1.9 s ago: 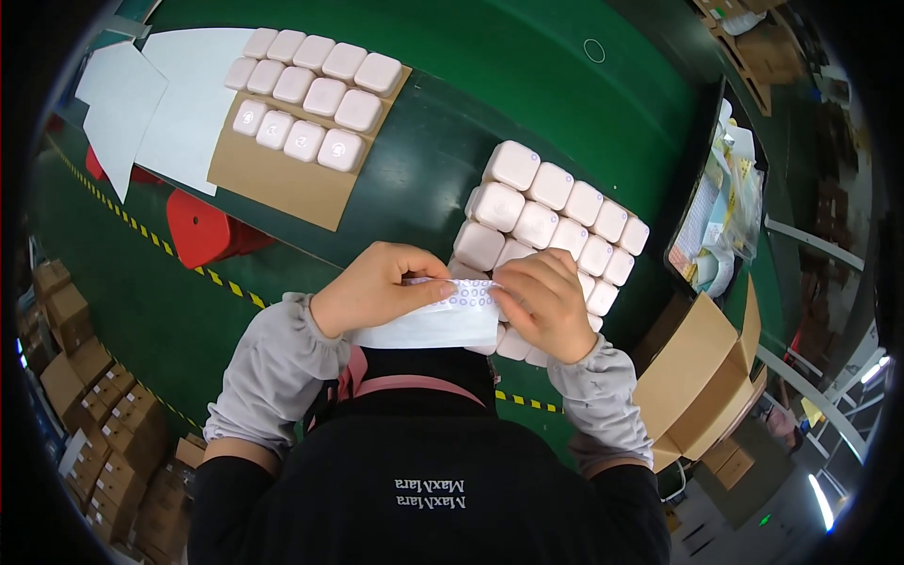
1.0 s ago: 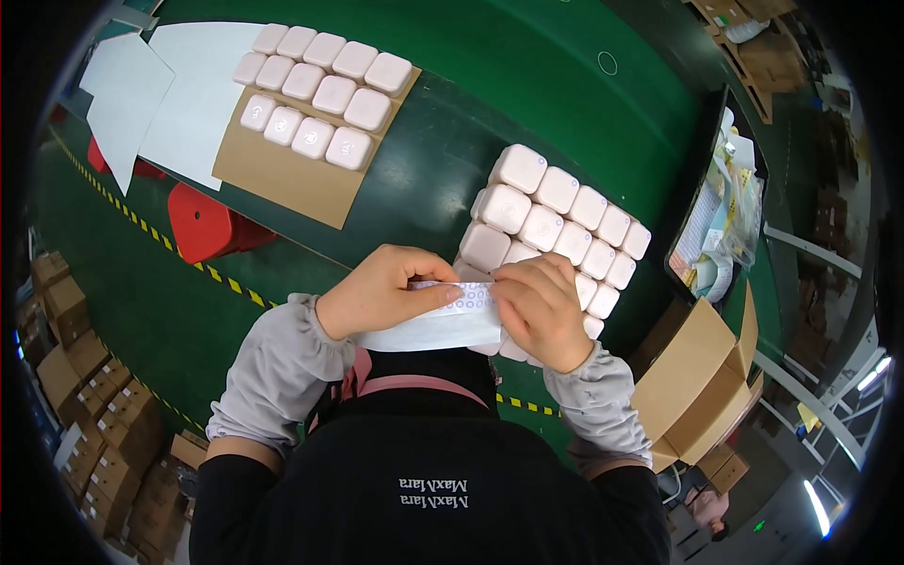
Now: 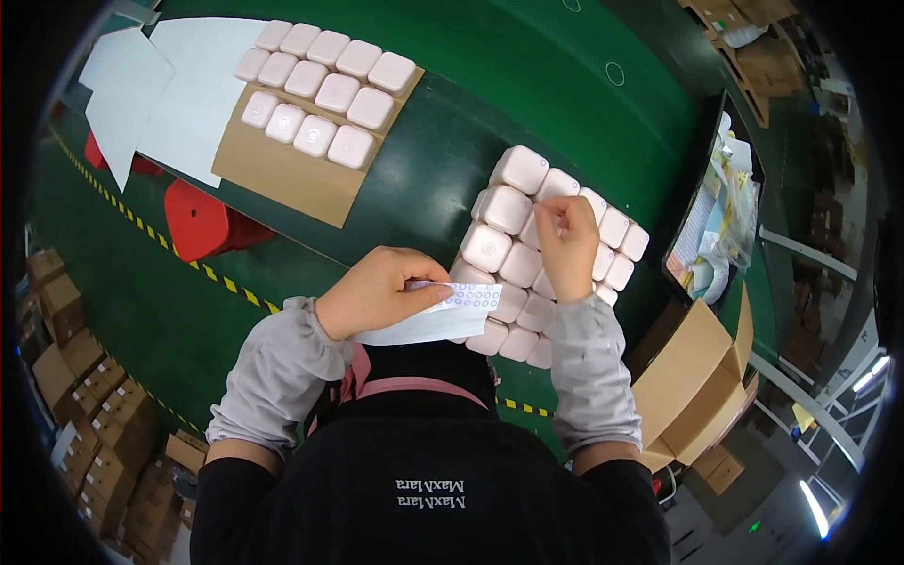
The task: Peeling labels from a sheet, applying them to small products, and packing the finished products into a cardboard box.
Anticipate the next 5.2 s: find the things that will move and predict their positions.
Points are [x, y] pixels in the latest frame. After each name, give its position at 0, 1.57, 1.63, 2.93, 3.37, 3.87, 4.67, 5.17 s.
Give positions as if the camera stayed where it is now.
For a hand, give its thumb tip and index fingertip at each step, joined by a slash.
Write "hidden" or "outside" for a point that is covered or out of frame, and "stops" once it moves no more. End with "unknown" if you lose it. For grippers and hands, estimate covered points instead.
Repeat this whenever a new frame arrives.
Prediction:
white sheet of small round labels: [438, 315] [423, 323] [423, 323] [428, 329] [432, 332] [441, 333] [452, 340] [447, 348]
left hand: [445, 294]/[444, 288] [449, 299]/[452, 293] [449, 299]/[452, 293] [454, 313]/[453, 302] [459, 315]/[461, 305] [472, 320]/[471, 311] [477, 331]/[476, 320] [475, 335]/[474, 324]
right hand: [541, 212]/[545, 209] [473, 298]/[470, 285] [473, 297]/[471, 288] [473, 309]/[471, 297] [480, 312]/[480, 302] [490, 318]/[492, 307] [498, 325]/[500, 314] [495, 327]/[494, 319]

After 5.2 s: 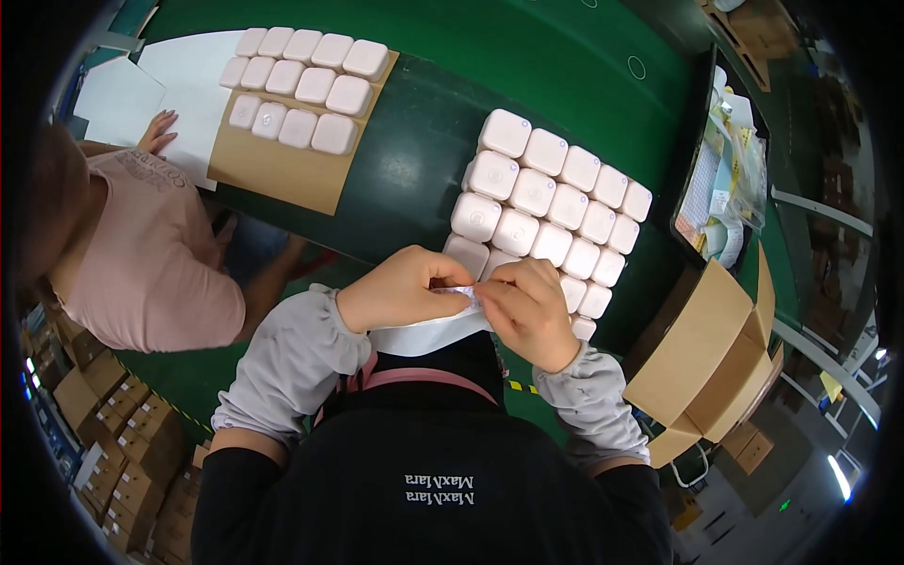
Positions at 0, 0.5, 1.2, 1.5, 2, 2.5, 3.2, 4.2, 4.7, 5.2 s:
white sheet of small round labels: [438, 323] [446, 316] [461, 339] [459, 363] [487, 408] [535, 417] [518, 399] [508, 370] [509, 367] [526, 358]
left hand: [466, 307]/[466, 297] [458, 311]/[466, 297] [470, 338]/[482, 324] [471, 364]/[484, 348] [514, 398]/[516, 385] [566, 399]/[567, 383] [557, 374]/[556, 360] [530, 361]/[534, 348] [527, 364]/[533, 351] [532, 348]/[527, 336]
right hand: [488, 298]/[484, 288] [541, 228]/[544, 226] [538, 216]/[551, 199] [523, 322]/[531, 307] [541, 403]/[546, 402] [584, 395]/[589, 398] [574, 369]/[578, 367] [565, 231]/[565, 229] [577, 227]/[587, 221] [576, 345]/[578, 340]

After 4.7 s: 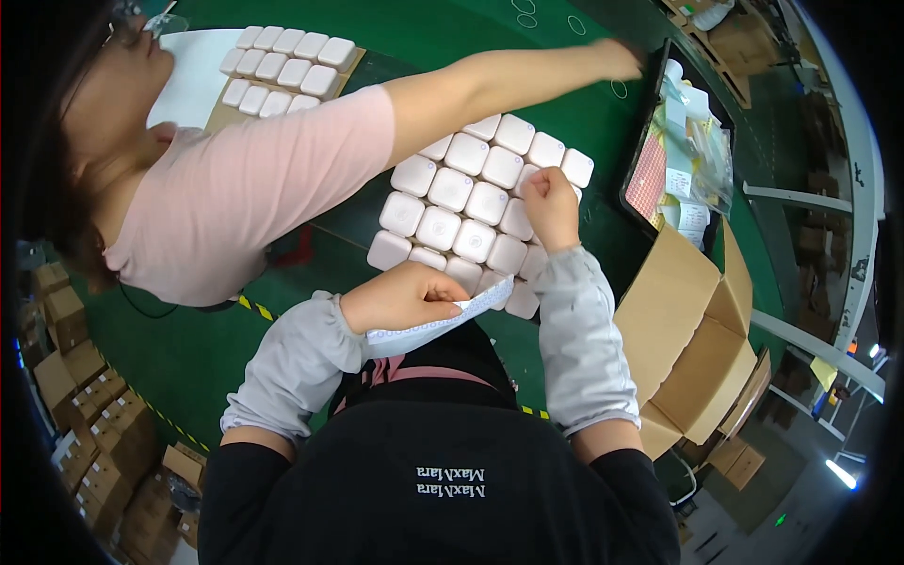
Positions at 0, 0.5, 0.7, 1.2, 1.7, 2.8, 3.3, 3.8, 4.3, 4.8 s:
white sheet of small round labels: [441, 319] [455, 306] [453, 311] [446, 314] [445, 309] [452, 307] [446, 307] [453, 302] [472, 291] [470, 301]
left hand: [457, 316]/[466, 306] [459, 295]/[458, 286] [463, 295]/[460, 290] [464, 293]/[463, 290] [467, 285]/[469, 283] [464, 293]/[466, 290] [465, 294]/[466, 290] [475, 287]/[474, 280] [473, 284]/[474, 278] [474, 295]/[477, 289]
right hand: [517, 194]/[527, 188] [508, 294]/[509, 287] [500, 297]/[502, 289] [498, 292]/[500, 287] [490, 288]/[490, 277] [541, 215]/[543, 212] [502, 266]/[506, 254] [494, 283]/[496, 274] [569, 231]/[570, 228] [570, 229]/[571, 228]

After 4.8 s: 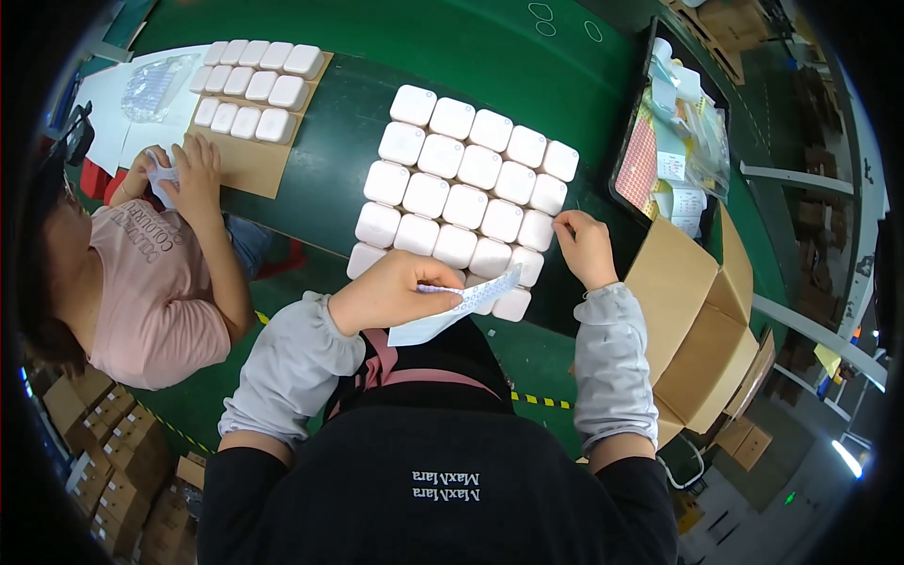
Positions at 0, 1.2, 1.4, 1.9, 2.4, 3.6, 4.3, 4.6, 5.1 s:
white sheet of small round labels: [452, 311] [454, 317] [453, 320] [471, 324] [465, 321] [462, 328] stops
left hand: [455, 305]/[459, 298] [468, 302]/[470, 293] [466, 302]/[468, 295] [459, 316]/[464, 310] [456, 314]/[468, 304] [470, 303]/[471, 316] stops
right hand: [559, 225]/[560, 224] [492, 303]/[495, 297] [492, 305]/[492, 299] [551, 266]/[554, 265] [545, 257]/[553, 256] [490, 317]/[491, 308] [496, 321]/[497, 313] stops

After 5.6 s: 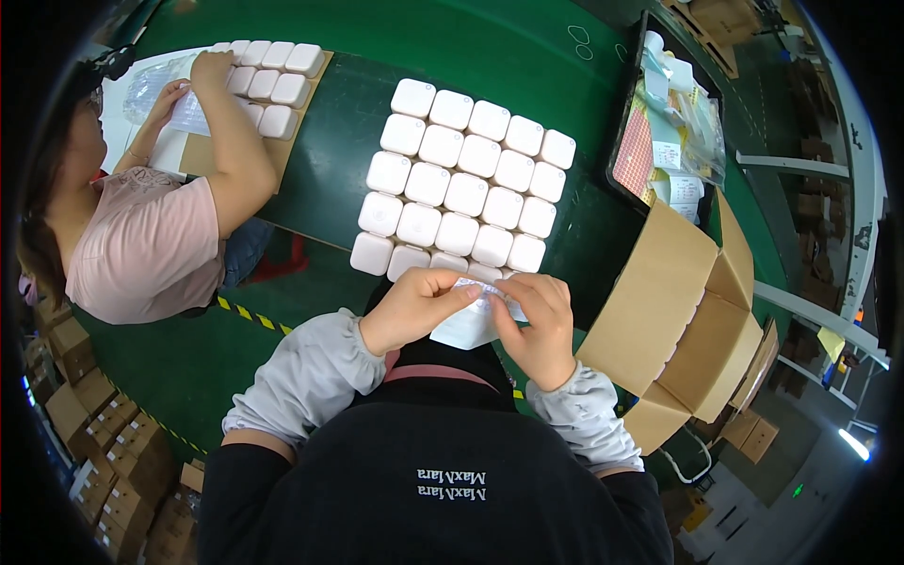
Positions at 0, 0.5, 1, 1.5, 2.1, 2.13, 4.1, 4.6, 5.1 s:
white sheet of small round labels: [469, 315] [469, 318] [453, 318] [453, 319] [446, 319] [446, 318] [417, 310] stops
left hand: [473, 293]/[479, 299] [464, 297]/[468, 304] [454, 301]/[462, 308] [455, 302]/[464, 308] [448, 291]/[454, 308] [448, 291]/[454, 307] [412, 283]/[429, 296] stops
right hand: [499, 301]/[503, 291] [508, 285]/[512, 282] [516, 240]/[517, 239] [517, 238]/[528, 232] [468, 300]/[468, 290] [466, 299]/[467, 289] [484, 228]/[484, 226] [483, 229]/[483, 225] [484, 240]/[481, 220]

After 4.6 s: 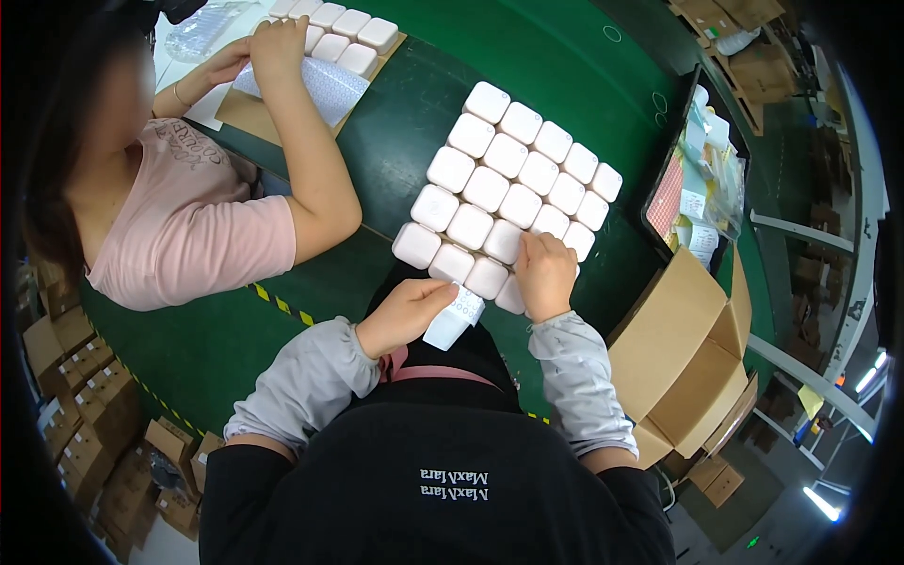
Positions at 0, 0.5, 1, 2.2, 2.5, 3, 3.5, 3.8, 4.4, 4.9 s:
white sheet of small round labels: [453, 315] [452, 318] [453, 330] [407, 359] [421, 359] [446, 364] [442, 364] [441, 365] [439, 358] [434, 360]
left hand: [456, 291]/[464, 302] [455, 292]/[464, 302] [458, 310]/[465, 309] [415, 340]/[422, 333] [430, 340]/[434, 335] [451, 353]/[454, 346] [446, 354]/[448, 349] [444, 355]/[448, 349] [446, 345]/[448, 338] [442, 352]/[445, 343]
right hand: [524, 244]/[525, 240] [523, 255]/[525, 235] [520, 287]/[521, 274] [432, 337]/[432, 331] [448, 337]/[449, 331] [557, 320]/[560, 317] [561, 305]/[564, 304] [560, 307]/[561, 303] [480, 360]/[483, 355] [463, 358]/[466, 352]

